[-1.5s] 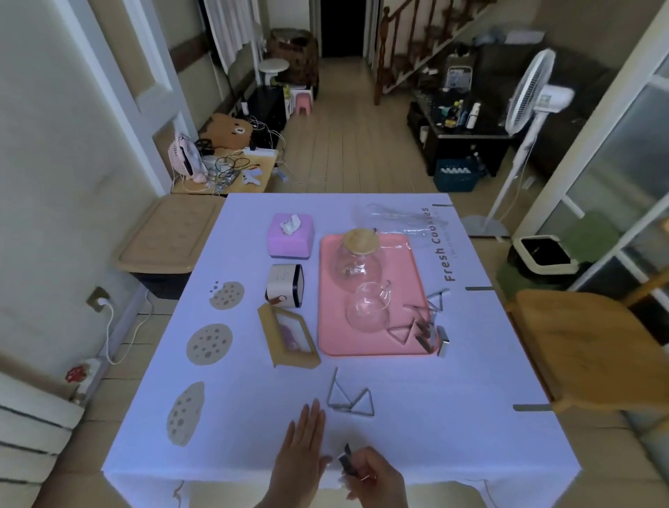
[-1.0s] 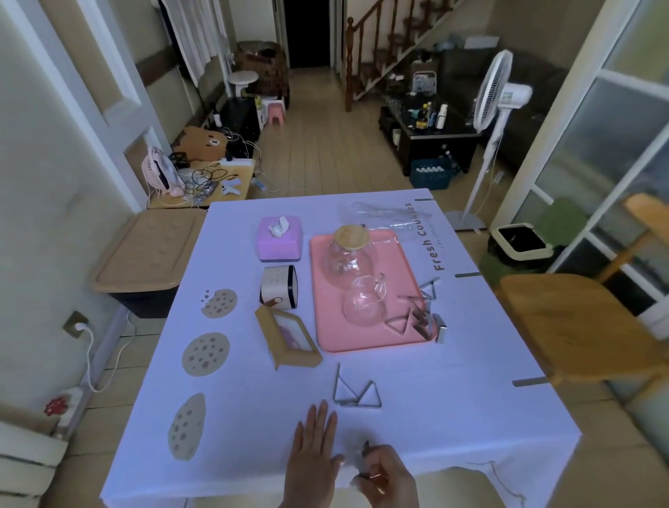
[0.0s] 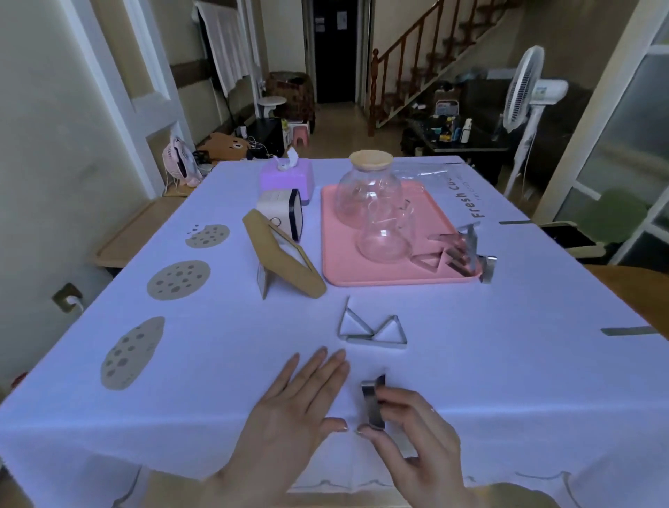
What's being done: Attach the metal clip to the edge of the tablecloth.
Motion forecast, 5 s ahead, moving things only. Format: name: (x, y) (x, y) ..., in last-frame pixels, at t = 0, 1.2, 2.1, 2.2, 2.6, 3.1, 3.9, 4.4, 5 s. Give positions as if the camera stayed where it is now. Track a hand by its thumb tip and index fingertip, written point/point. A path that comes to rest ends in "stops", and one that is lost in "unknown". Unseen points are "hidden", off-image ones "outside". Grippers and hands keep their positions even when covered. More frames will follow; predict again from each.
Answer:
triangular metal clip: (373, 401) (377, 414) (364, 438) (366, 444) (364, 452) (355, 443) (352, 436) (352, 420) (350, 410)
left hand: (346, 419)/(341, 363) (343, 416)/(340, 367) (332, 408)/(344, 373) (331, 407)/(345, 373) (331, 411)/(347, 378) (328, 404)/(349, 377) (348, 464)/(358, 383) (358, 441)/(343, 372) (358, 433)/(340, 374)
right hand: (363, 419)/(368, 411) (375, 434)/(369, 417) (363, 446)/(353, 461) (360, 451)/(354, 467) (358, 465)/(360, 484) (356, 460)/(344, 466) (340, 456)/(375, 429) (343, 448)/(372, 394) (343, 418)/(357, 387)

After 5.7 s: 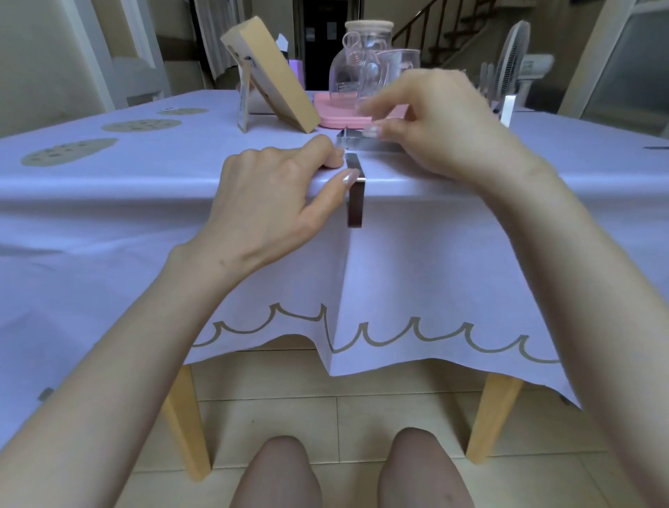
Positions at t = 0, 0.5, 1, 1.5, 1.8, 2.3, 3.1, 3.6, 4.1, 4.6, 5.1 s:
triangular metal clip: (378, 142) (396, 136) (569, 55) outside outside outside outside outside outside outside outside
left hand: (351, 164)/(335, 160) (373, 171)/(356, 155) (550, 175)/(532, 157) (619, 175)/(598, 160) (601, 176)/(591, 171) (628, 171)/(659, 144) (641, 171)/(667, 161) (652, 166)/(664, 165) (633, 175)/outside (628, 176)/(658, 147) outside/(630, 162)
right hand: (368, 122)/(357, 109) (420, 140)/(419, 145) (533, 102)/(548, 108) outside outside outside outside outside outside outside outside

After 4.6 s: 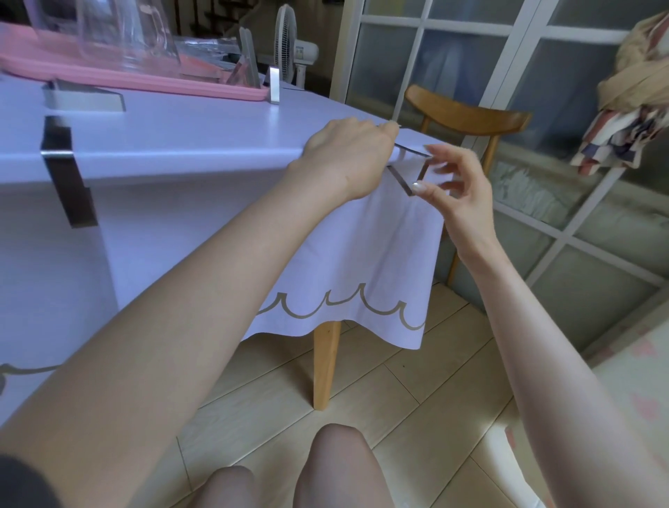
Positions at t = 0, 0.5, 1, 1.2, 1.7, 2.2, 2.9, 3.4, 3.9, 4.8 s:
triangular metal clip: (410, 168) (412, 164) (410, 156) (408, 153) (408, 154) (405, 156) (387, 141) (393, 142) (394, 145) (398, 137)
left hand: (368, 149)/(382, 126) (412, 188)/(368, 138) (400, 161)/(378, 130) (394, 157)/(381, 130) (394, 153)/(382, 128) (390, 181)/(381, 161) (375, 167)/(373, 147) (372, 182)/(377, 149) (377, 194)/(379, 157) (372, 194)/(380, 157)
right hand: (410, 180)/(425, 149) (407, 172)/(412, 139) (401, 166)/(417, 139) (397, 159)/(414, 138) (400, 156)/(404, 141) (397, 158)/(401, 150) (400, 163)/(397, 156) (407, 174)/(406, 154) (410, 180)/(409, 161) (421, 158)/(403, 144)

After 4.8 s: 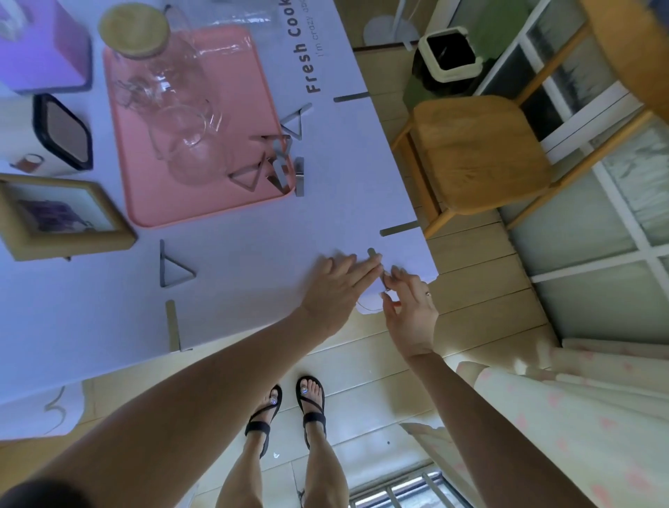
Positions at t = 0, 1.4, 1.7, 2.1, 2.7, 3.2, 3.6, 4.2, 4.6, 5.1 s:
triangular metal clip: (174, 268) (174, 268) (174, 268) (174, 268) (169, 267) (170, 269) (137, 305) (45, 341) (16, 358) outside
left hand: (343, 307)/(368, 270) (355, 287)/(371, 258) (348, 280)/(369, 261) (334, 290)/(331, 255) (176, 354)/(176, 316) (172, 355)/(180, 319) (80, 343)/(73, 312) outside outside outside
right hand: (390, 293)/(385, 273) (394, 287)/(392, 270) (385, 283)/(393, 268) (364, 304)/(345, 280) (196, 290)/(178, 265) (182, 283)/(185, 282) (153, 323)/(145, 325) (60, 360)/(39, 373) (24, 371)/(18, 357) outside

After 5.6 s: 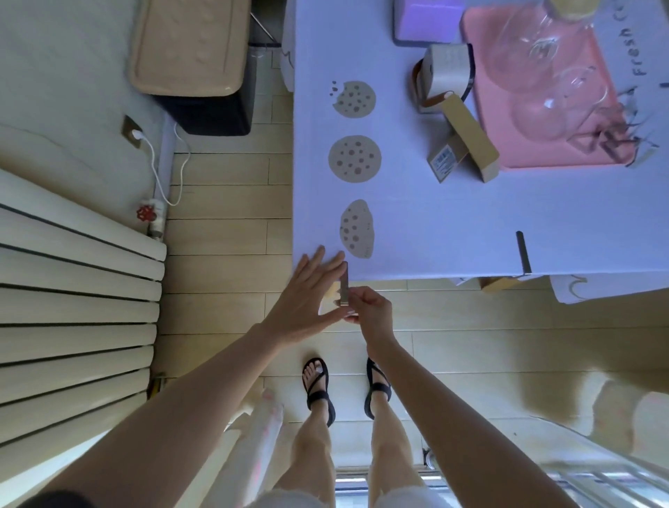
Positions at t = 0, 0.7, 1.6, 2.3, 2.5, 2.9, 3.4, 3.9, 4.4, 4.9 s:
triangular metal clip: (344, 285) (347, 294) (345, 281) (345, 270) (344, 262) stops
left hand: (350, 303)/(345, 261) (351, 311)/(345, 271) (350, 303)/(337, 259) (345, 289)/(334, 259) (342, 283)/(334, 260) (342, 276)/(333, 258) (344, 272)/(341, 257) (394, 288)/(402, 254) (451, 267)/(453, 258) (513, 252)/(515, 248)
right hand: (348, 299)/(341, 299) (347, 289)/(344, 308) (362, 309)/(361, 275) (347, 287)/(360, 258) (347, 279)/(360, 260) (350, 273)/(360, 261) (356, 275)/(353, 257) (498, 279)/(509, 240) (520, 292)/(518, 248) (541, 250)/(531, 239)

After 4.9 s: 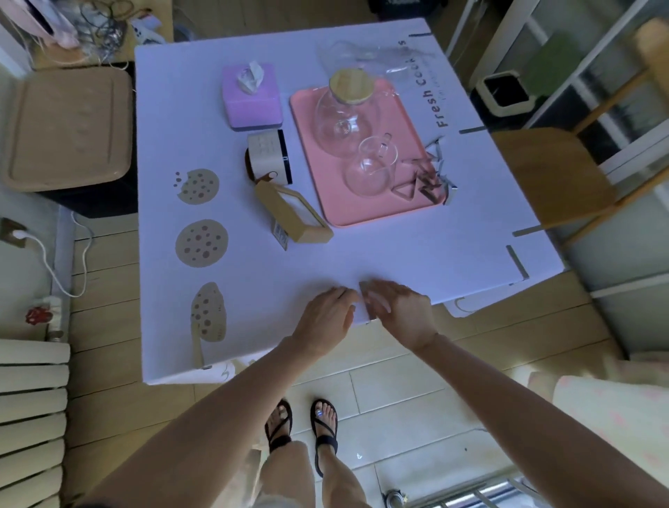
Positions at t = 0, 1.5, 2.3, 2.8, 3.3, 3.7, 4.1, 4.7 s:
triangular metal clip: hidden (456, 195) (299, 211) (176, 188) (156, 183) (181, 193) (194, 175) (151, 183)
pair of metal clips: hidden (421, 192) (287, 193) (175, 189) (144, 165) (197, 150) (228, 148) (222, 143)
left hand: (348, 309)/(354, 302) (417, 205)/(417, 206) (294, 204)/(289, 198) (176, 187)/(178, 186) (145, 159)/(137, 158) (198, 138)/(195, 137) (216, 147)/(224, 148) (160, 178)/(185, 178)
right hand: (373, 300)/(368, 290) (464, 203)/(459, 201) (316, 212)/(302, 202) (185, 198)/(182, 196) (158, 177)/(161, 189) (175, 200)/(187, 198) (184, 186)/(176, 184) (135, 186)/(135, 188)

